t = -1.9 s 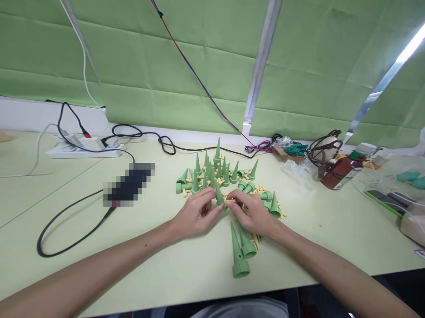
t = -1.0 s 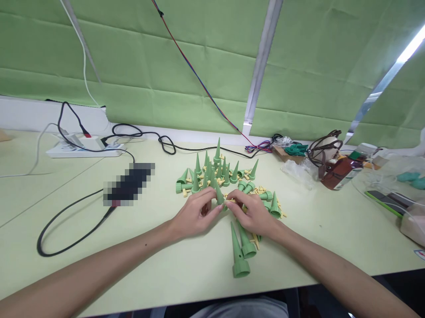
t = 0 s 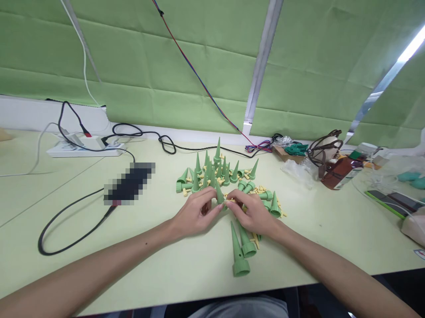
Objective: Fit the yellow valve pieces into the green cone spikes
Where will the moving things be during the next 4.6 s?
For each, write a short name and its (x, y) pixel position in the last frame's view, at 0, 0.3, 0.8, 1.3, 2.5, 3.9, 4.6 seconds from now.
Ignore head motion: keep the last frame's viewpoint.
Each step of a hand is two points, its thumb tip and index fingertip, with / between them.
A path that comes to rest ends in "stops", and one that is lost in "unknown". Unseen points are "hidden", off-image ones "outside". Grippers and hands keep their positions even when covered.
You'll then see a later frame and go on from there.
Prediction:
left hand: (222, 206)/(218, 209) (222, 206)/(219, 208) (221, 205)/(216, 209) (220, 205)/(211, 213) (221, 209)/(225, 203) (221, 208)/(226, 199) (217, 204)/(215, 202)
right hand: (228, 203)/(230, 208) (228, 203)/(230, 208) (227, 203)/(229, 206) (227, 203)/(229, 206) (228, 198)/(233, 208) (229, 196)/(241, 211) (231, 194)/(239, 208)

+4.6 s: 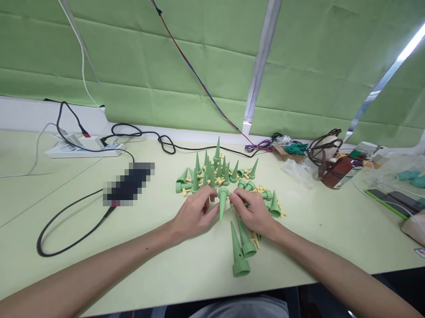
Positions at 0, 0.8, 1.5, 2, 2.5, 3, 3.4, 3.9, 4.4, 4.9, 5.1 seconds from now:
green cone spike: (222, 200) (223, 207) (224, 207) (224, 204) (225, 209) (221, 208) (223, 206) (221, 205) (222, 204) (221, 200) (221, 200)
yellow valve piece: (229, 196) (230, 201) (229, 202) hidden hidden hidden hidden (231, 206) (231, 205) hidden hidden
left hand: (217, 204)/(215, 202) (218, 199)/(210, 214) (221, 206)/(226, 195) (219, 208)/(226, 197) (216, 208)/(228, 200) (216, 209)/(225, 200) (214, 201)/(212, 212) (216, 203)/(216, 213) (220, 208)/(214, 213) (221, 211)/(216, 213) (220, 210)/(222, 208)
right hand: (231, 194)/(239, 208) (231, 197)/(239, 211) (230, 198)/(237, 213) (231, 198)/(237, 215) (229, 199)/(238, 215) (229, 200)/(238, 216) (230, 200)/(238, 214) (225, 208)/(234, 216) (226, 204)/(238, 214) (227, 201)/(241, 212) (226, 201)/(241, 213)

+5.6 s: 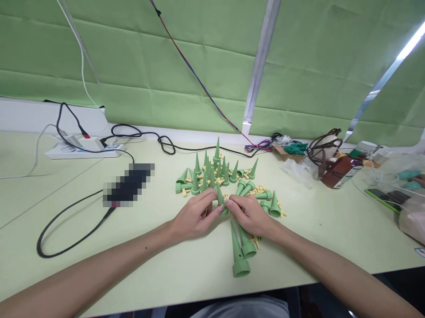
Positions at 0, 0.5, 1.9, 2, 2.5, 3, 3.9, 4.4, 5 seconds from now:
green cone spike: (221, 201) (221, 200) (222, 199) (222, 199) (221, 202) (220, 205) (221, 209) stops
left hand: (219, 208)/(216, 212) (220, 209)/(223, 204) (218, 206)/(221, 196) (218, 206)/(220, 196) (217, 198)/(210, 212) (217, 198)/(210, 214) (220, 202)/(215, 211) (221, 204)/(218, 207) (222, 207)/(220, 206)

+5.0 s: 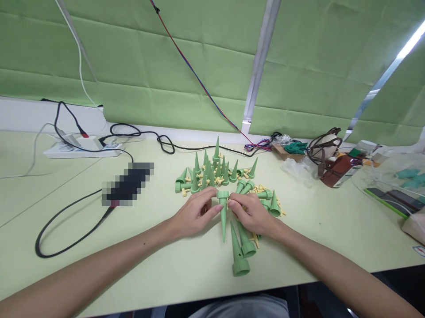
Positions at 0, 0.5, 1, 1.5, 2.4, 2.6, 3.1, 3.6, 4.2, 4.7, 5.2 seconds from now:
green cone spike: (224, 209) (224, 207) (222, 204) (224, 210) (221, 207) (221, 206) (221, 205) (222, 203) (221, 200) (221, 200) (222, 206)
left hand: (221, 206)/(220, 206) (222, 208)/(223, 201) (220, 211)/(224, 202) (216, 210)/(226, 206) (219, 205)/(223, 209) (216, 197)/(218, 212) (219, 202)/(214, 214) (221, 210)/(213, 214) (221, 210)/(214, 212) (221, 211)/(219, 209) (220, 211)/(226, 206)

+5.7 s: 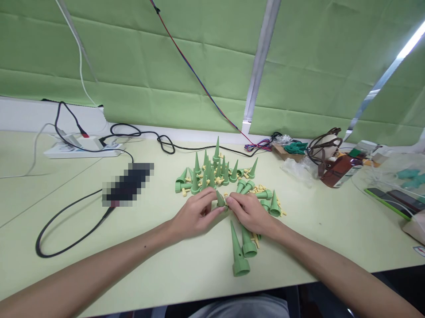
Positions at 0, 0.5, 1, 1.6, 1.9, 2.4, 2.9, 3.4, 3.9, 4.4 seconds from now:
left hand: (221, 209)/(215, 212) (222, 208)/(212, 215) (222, 206)/(213, 213) (222, 206)/(211, 213) (221, 205)/(210, 212) (222, 205)/(214, 213) (223, 204)/(214, 214) stops
right hand: (226, 198)/(238, 211) (225, 202)/(239, 214) (225, 202)/(239, 214) (225, 202)/(240, 214) (225, 203)/(239, 215) (225, 205)/(239, 216) (225, 206)/(238, 218) (220, 210)/(236, 217) (217, 213)/(230, 220) (217, 215)/(225, 222)

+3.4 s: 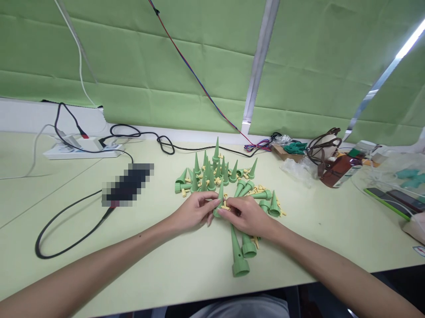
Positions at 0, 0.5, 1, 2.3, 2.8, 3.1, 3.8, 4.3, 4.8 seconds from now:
green cone spike: (220, 203) (221, 204) (220, 204) (210, 206) (211, 215) stops
yellow valve piece: (225, 208) (224, 208) (222, 210) (215, 212) (219, 213) stops
left hand: (223, 200)/(219, 211) (225, 200)/(222, 213) (224, 202)/(218, 210) (215, 200)/(216, 187) (217, 200)/(216, 206) (212, 191)/(211, 195) (212, 196)/(214, 200) stops
right hand: (220, 211)/(235, 217) (217, 214)/(230, 221) (217, 215)/(224, 223) (230, 195)/(228, 199) (229, 197)/(227, 201) (230, 196)/(227, 199) (228, 202)/(221, 194) (229, 200)/(223, 202) (231, 200)/(222, 202)

